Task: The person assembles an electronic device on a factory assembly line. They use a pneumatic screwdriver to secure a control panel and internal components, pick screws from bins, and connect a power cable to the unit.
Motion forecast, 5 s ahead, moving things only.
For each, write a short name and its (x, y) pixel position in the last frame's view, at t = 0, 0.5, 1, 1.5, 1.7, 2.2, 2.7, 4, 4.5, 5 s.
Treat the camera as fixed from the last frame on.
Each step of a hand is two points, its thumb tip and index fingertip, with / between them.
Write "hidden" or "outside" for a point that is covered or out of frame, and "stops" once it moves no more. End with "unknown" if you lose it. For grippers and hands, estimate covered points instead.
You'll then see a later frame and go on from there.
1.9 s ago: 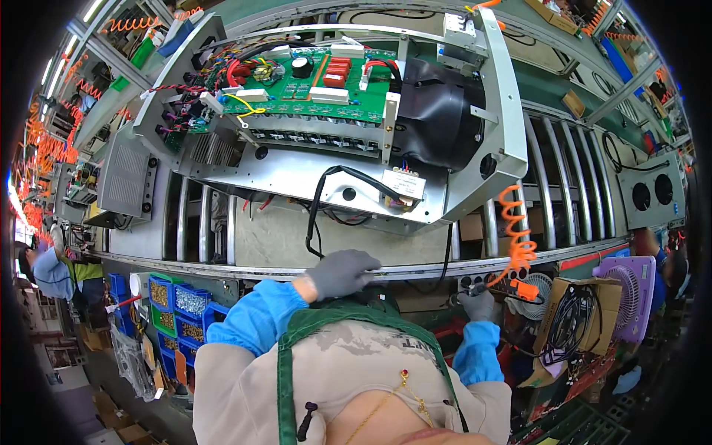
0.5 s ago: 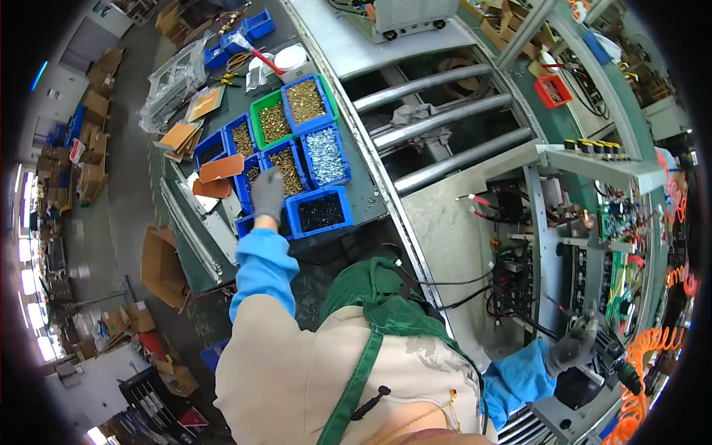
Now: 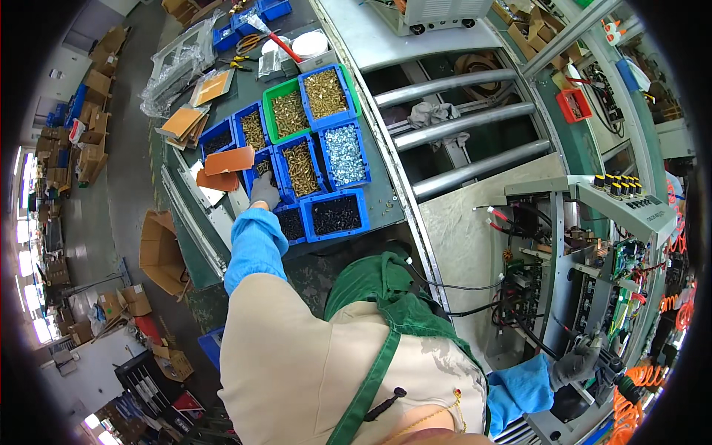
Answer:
pneumatic screwdriver: (607, 365) (603, 371) (601, 382) (595, 361) (599, 351) (576, 400) outside outside outside outside
left hand: (271, 188)/(268, 172) (266, 167)/(265, 161) (302, 119)/(292, 112) (315, 100)/(310, 99) (335, 96)/(331, 93) (393, 101)/(394, 91) (516, 362)/(520, 359) (527, 394)/(518, 398) (530, 390)/(521, 393) (533, 393)/(523, 395)
right hand: (594, 342)/(597, 335) (595, 345)/(596, 338) (595, 353)/(606, 349) (588, 329)/(599, 333) (589, 324)/(601, 327) (582, 368)/(597, 371) outside outside outside outside

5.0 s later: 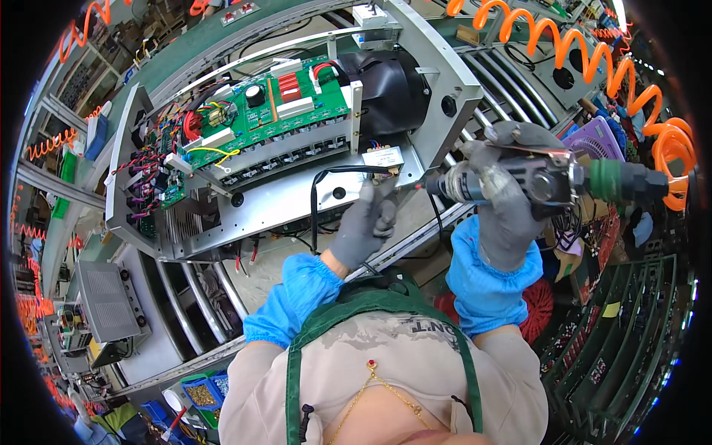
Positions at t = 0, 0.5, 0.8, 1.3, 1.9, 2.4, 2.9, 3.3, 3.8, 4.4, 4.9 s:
pneumatic screwdriver: (528, 181) (469, 146) (461, 136) (422, 85) (432, 81) (433, 82) (434, 86) (428, 78) (442, 79) (479, 78) (483, 120)
small transformer with white label: (383, 160) (383, 160) (391, 158) (390, 158) (386, 159) (383, 158) (381, 157) (378, 157) (371, 157) (326, 160) (326, 160)
left hand: (382, 190)/(402, 186) (380, 203)/(373, 192) (390, 177)/(383, 161) (394, 185)/(376, 156) (392, 181)/(380, 156) (387, 184)/(379, 151) (388, 184)/(379, 149) (390, 183)/(382, 148) (393, 184)/(384, 150) (353, 160)/(354, 144) (329, 166)/(348, 163)
right hand: (488, 168)/(518, 128) (429, 137)/(453, 112) (421, 129)/(444, 106) (381, 110)/(395, 85) (387, 103)/(401, 79) (389, 101)/(400, 80) (392, 102)/(404, 89) (389, 108)/(395, 101) (401, 97)/(415, 77) (410, 90)/(426, 61) (458, 114)/(464, 56)

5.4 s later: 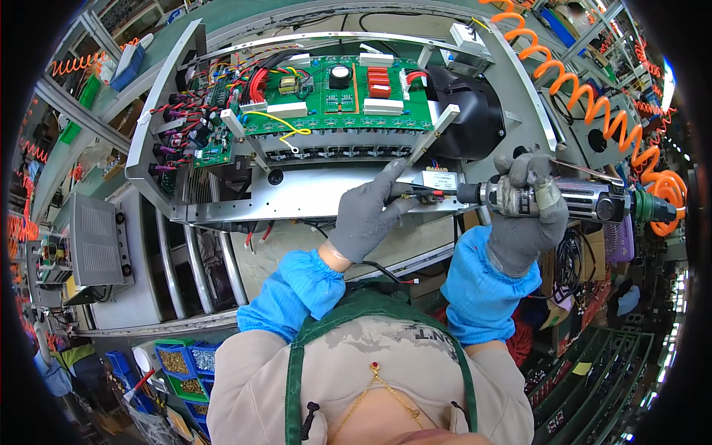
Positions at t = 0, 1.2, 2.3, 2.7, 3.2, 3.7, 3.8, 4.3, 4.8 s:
pneumatic screwdriver: (562, 199) (508, 159) (489, 147) (490, 151) (481, 149) (473, 148) (468, 146) (549, 133) (512, 137)
black sleeved cable: (376, 266) (400, 210) (403, 213) (404, 212) (403, 212) (402, 210) (404, 205) (413, 243) (413, 243)
left hand: (409, 205)/(401, 164) (405, 218)/(401, 209) (396, 225)/(398, 212) (399, 221)/(397, 212) (395, 223)/(397, 211) (397, 224)/(397, 210) (408, 219)/(404, 200) (492, 179)/(490, 164) (468, 186)/(466, 178)
right hand: (542, 186)/(560, 142) (458, 149)/(479, 124) (433, 157)/(440, 133) (435, 157)/(445, 133) (428, 158)/(438, 136) (419, 157)/(431, 136) (419, 155)/(432, 138) (558, 107)/(547, 86) (501, 114)/(510, 111)

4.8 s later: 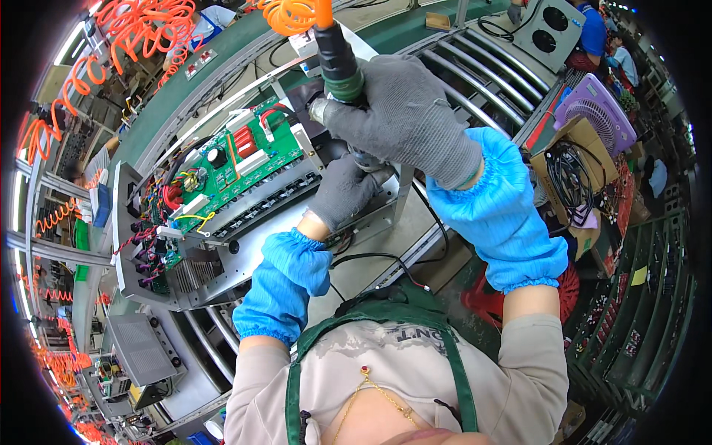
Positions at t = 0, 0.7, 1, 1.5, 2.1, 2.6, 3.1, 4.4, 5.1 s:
pneumatic screwdriver: (356, 117) (369, 119) (365, 116) (367, 114) (368, 114) (372, 114) (450, 192) (444, 276) (424, 265)
black sleeved cable: (350, 257) (350, 257) (350, 257) (350, 257) (350, 257) (350, 257) (350, 257) (309, 271) (261, 331)
left hand: (386, 174)/(385, 166) (380, 180)/(373, 165) (381, 181)/(366, 157) (398, 149)/(367, 128) (398, 149)/(359, 119) (398, 154)/(369, 126) (392, 242)/(383, 200) (280, 308)/(279, 306) (223, 310)/(212, 306)
right hand: (320, 108)/(343, 92) (329, 106)/(352, 91) (330, 104)/(349, 90) (330, 105)/(345, 92) (329, 107)/(339, 91) (339, 106)/(352, 92) (474, 209)/(464, 177) (457, 272)/(448, 284) (433, 268)/(419, 262)

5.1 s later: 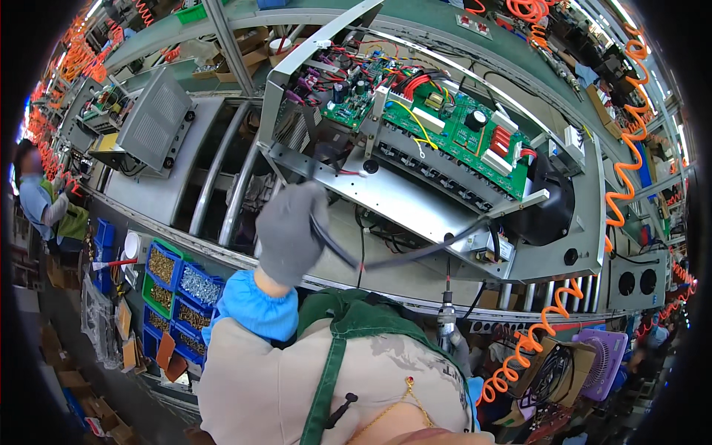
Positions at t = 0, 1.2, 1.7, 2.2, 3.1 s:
pneumatic screwdriver: (447, 327) (457, 276) (454, 291) (442, 315) hidden
left hand: (327, 204)/(326, 191) (270, 144)/(258, 138) (317, 219)/(317, 223) (300, 201)/(308, 201) (405, 238)/(401, 233)
right hand: (454, 336)/(443, 321) (445, 283)/(439, 264) (442, 302)/(435, 281) (430, 327)/(429, 310) (443, 347)/(441, 331)

